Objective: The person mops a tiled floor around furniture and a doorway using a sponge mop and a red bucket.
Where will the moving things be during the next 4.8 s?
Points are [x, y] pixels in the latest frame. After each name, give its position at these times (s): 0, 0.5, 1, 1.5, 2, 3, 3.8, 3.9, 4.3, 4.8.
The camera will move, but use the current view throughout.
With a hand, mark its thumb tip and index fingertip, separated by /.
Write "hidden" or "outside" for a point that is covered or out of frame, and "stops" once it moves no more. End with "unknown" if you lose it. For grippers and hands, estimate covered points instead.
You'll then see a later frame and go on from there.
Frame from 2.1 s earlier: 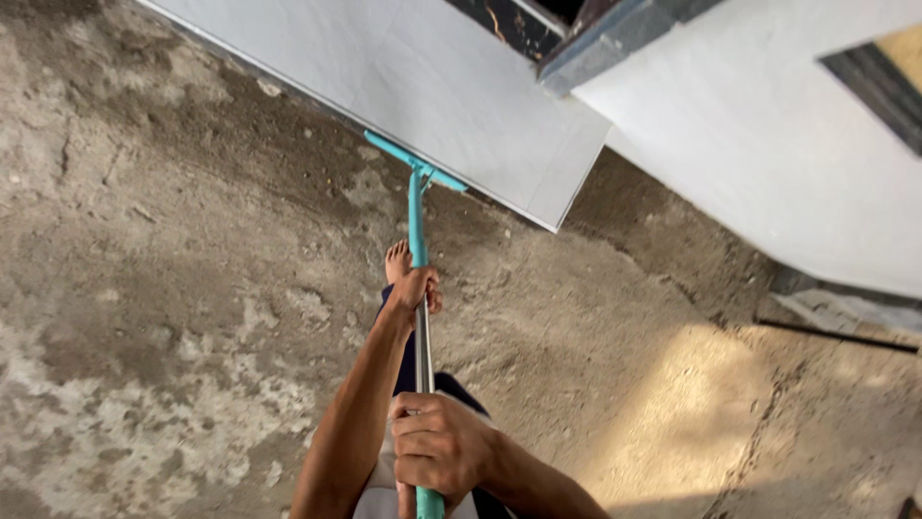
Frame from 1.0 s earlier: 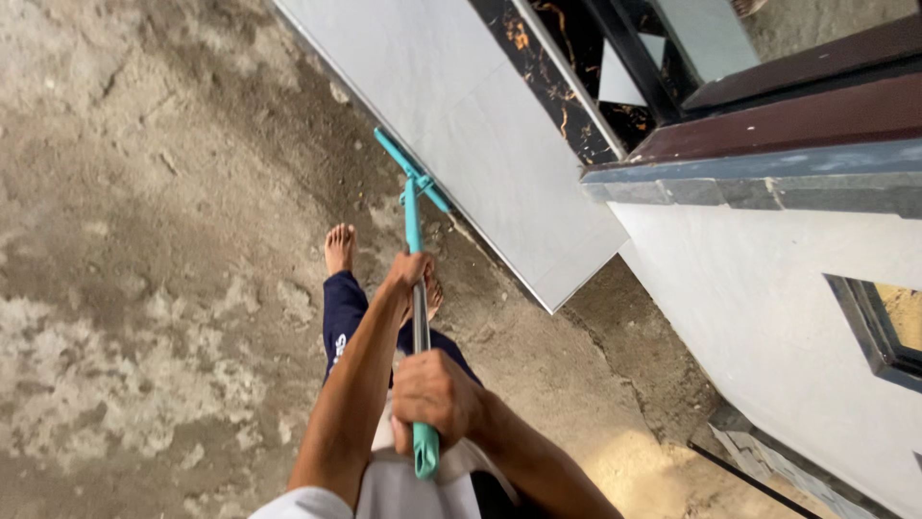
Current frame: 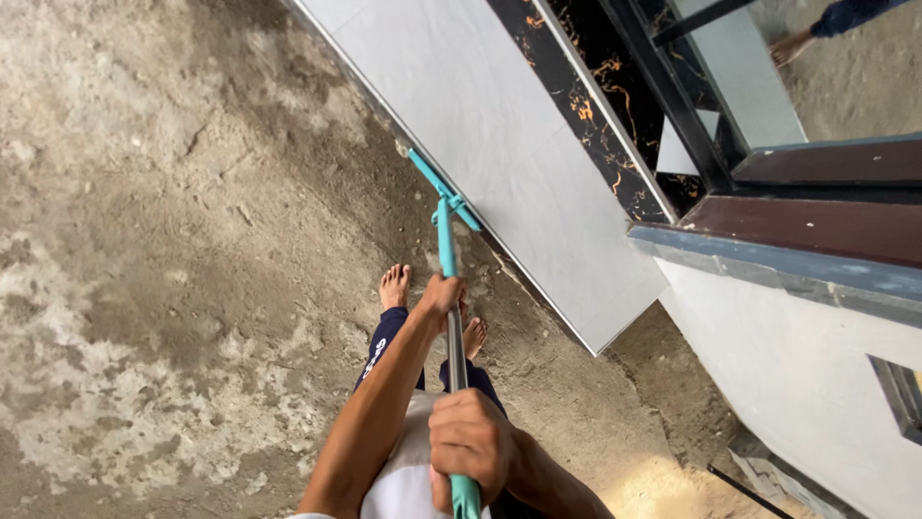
teal mop with metal handle: [448, 268] [424, 237] [422, 216] [429, 195] [439, 153] [341, 39] outside outside outside outside
left hand: [465, 282]/[460, 290] [446, 254]/[442, 262] [452, 237]/[448, 245] [458, 211]/[455, 218] [471, 184]/[474, 194] [421, 110]/[423, 119] [404, 74]/[409, 86] [402, 68]/[405, 81] [372, 70]/[375, 79] [373, 12]/[375, 20]
right hand: [435, 470]/[445, 462] [400, 434]/[420, 429] [412, 428]/[425, 419] [448, 353]/[466, 346] [480, 301]/[512, 288] [293, 151]/[329, 126] [273, 90]/[305, 62] [247, 70]/[282, 47] [207, 40]/[222, 22] outside

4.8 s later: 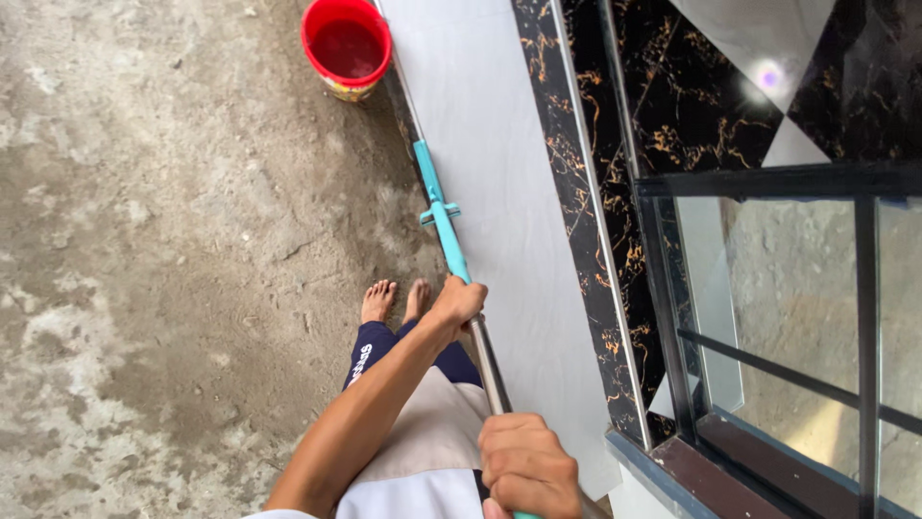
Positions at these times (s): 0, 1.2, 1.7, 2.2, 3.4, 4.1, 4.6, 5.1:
teal mop with metal handle: [460, 272] [397, 123] [379, 31] [401, 104] [361, 44] [358, 99] [377, 95] [347, 82]
red bucket with yellow label: [347, 48] [347, 48] [347, 48] [314, 47] [130, 1] outside stops
left hand: [477, 292]/[476, 298] [429, 186]/[424, 198] [290, 68]/[275, 58] [289, 32]/[282, 12] [132, 91]/[135, 108] [380, 171]/[388, 189] [394, 164]/[389, 169] [377, 157]/[369, 162]
right hand: [477, 495]/[501, 490] [407, 202]/[428, 211] [413, 89]/[417, 104] [431, 122]/[444, 149] [363, 103]/[385, 127] [276, 97]/[292, 124] [316, 121]/[330, 142] [251, 128]/[273, 143]

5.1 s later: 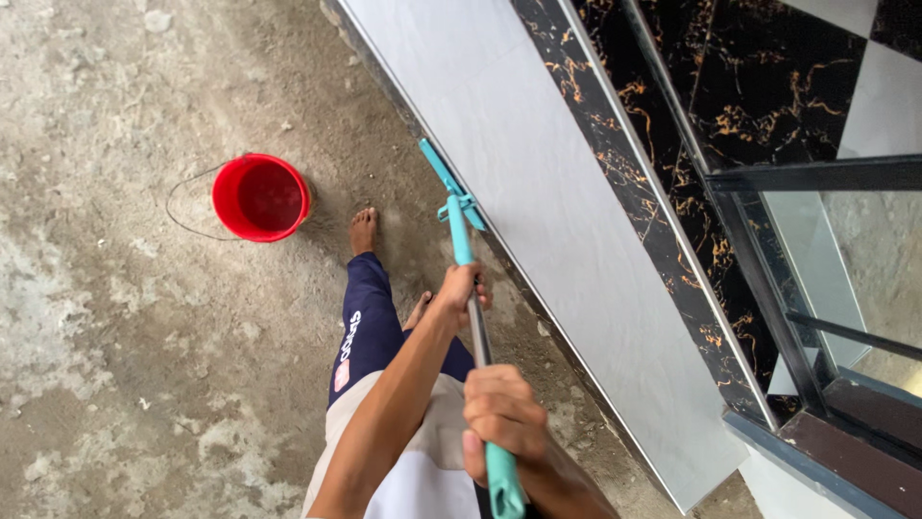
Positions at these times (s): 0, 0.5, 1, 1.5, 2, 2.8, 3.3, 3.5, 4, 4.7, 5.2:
teal mop with metal handle: [464, 258] [456, 240] [439, 217] [423, 186] [387, 157] [365, 120] [341, 118] [313, 89] [293, 66] [297, 38] [266, 54]
left hand: [483, 267]/[478, 276] [482, 253]/[478, 261] [471, 237]/[465, 240] [464, 213]/[459, 219] [433, 188]/[429, 196] [428, 162]/[429, 173] [404, 160]/[405, 167] [388, 137]/[389, 146] [371, 120]/[374, 128] [394, 98]/[396, 106] [358, 110]/[357, 117]
right hand: [466, 426]/[482, 431] [471, 397]/[485, 400] [445, 379]/[458, 381] [430, 336]/[450, 344] [352, 275]/[368, 279] [334, 209]/[359, 221] [322, 201]/[346, 197] [302, 205]/[330, 196] [229, 146]/[244, 137] [190, 51]/[239, 60] [174, 85]/[196, 79]

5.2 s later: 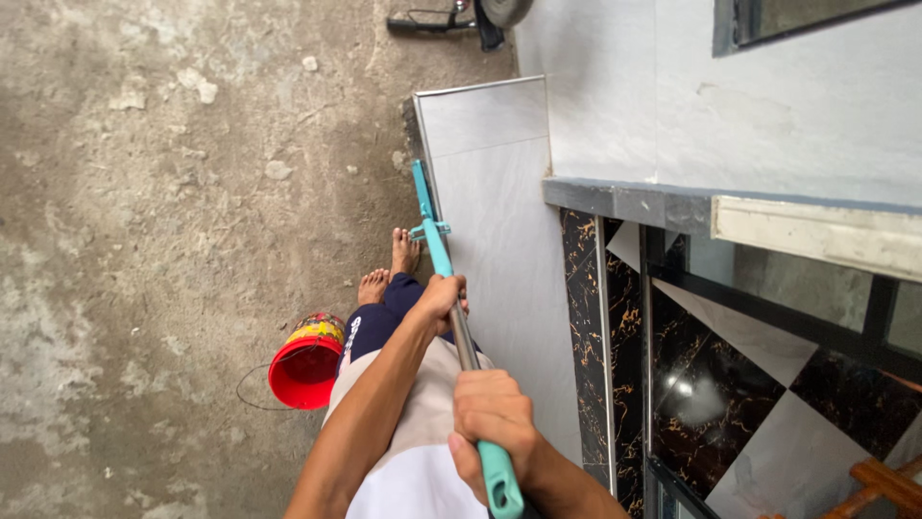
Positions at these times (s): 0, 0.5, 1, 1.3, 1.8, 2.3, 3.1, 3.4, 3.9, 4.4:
teal mop with metal handle: [444, 268] [428, 219] [446, 206] [438, 192] [442, 185] [456, 178] [456, 107] [480, 76] [490, 98] [480, 134]
left hand: [465, 279]/[461, 283] [453, 239]/[450, 246] [474, 244]/[469, 249] [463, 235]/[459, 237] [462, 230]/[457, 235] [466, 217]/[461, 221] [451, 161]/[446, 170] [459, 135]/[453, 143] [463, 157]/[458, 159] [452, 181]/[447, 181]
right hand: [454, 432]/[476, 441] [426, 369]/[447, 378] [424, 377]/[452, 384] [405, 341]/[431, 353] [434, 309]/[446, 324] [449, 294]/[455, 313] [485, 214]/[488, 235] [500, 142]/[506, 164] [466, 141]/[465, 178] [470, 125]/[466, 160]

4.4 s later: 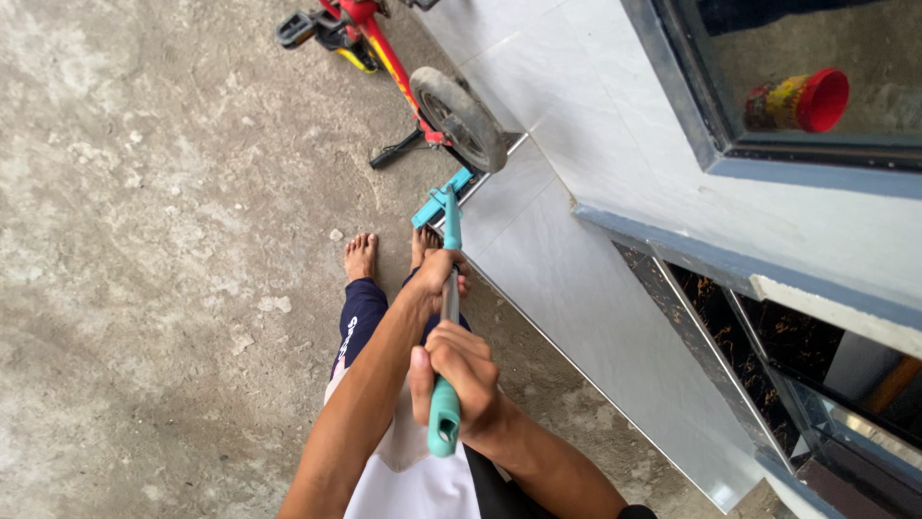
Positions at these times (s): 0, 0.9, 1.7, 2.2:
teal mop with metal handle: [452, 245] [439, 247] [477, 270] [543, 289]
left hand: [464, 257]/[460, 259] [455, 257]/[440, 254] [488, 272]/[469, 266] [535, 277]/[519, 275]
right hand: [422, 346]/[436, 372] [417, 389]/[436, 420] [505, 429]/[527, 471] [625, 450]/[648, 491]

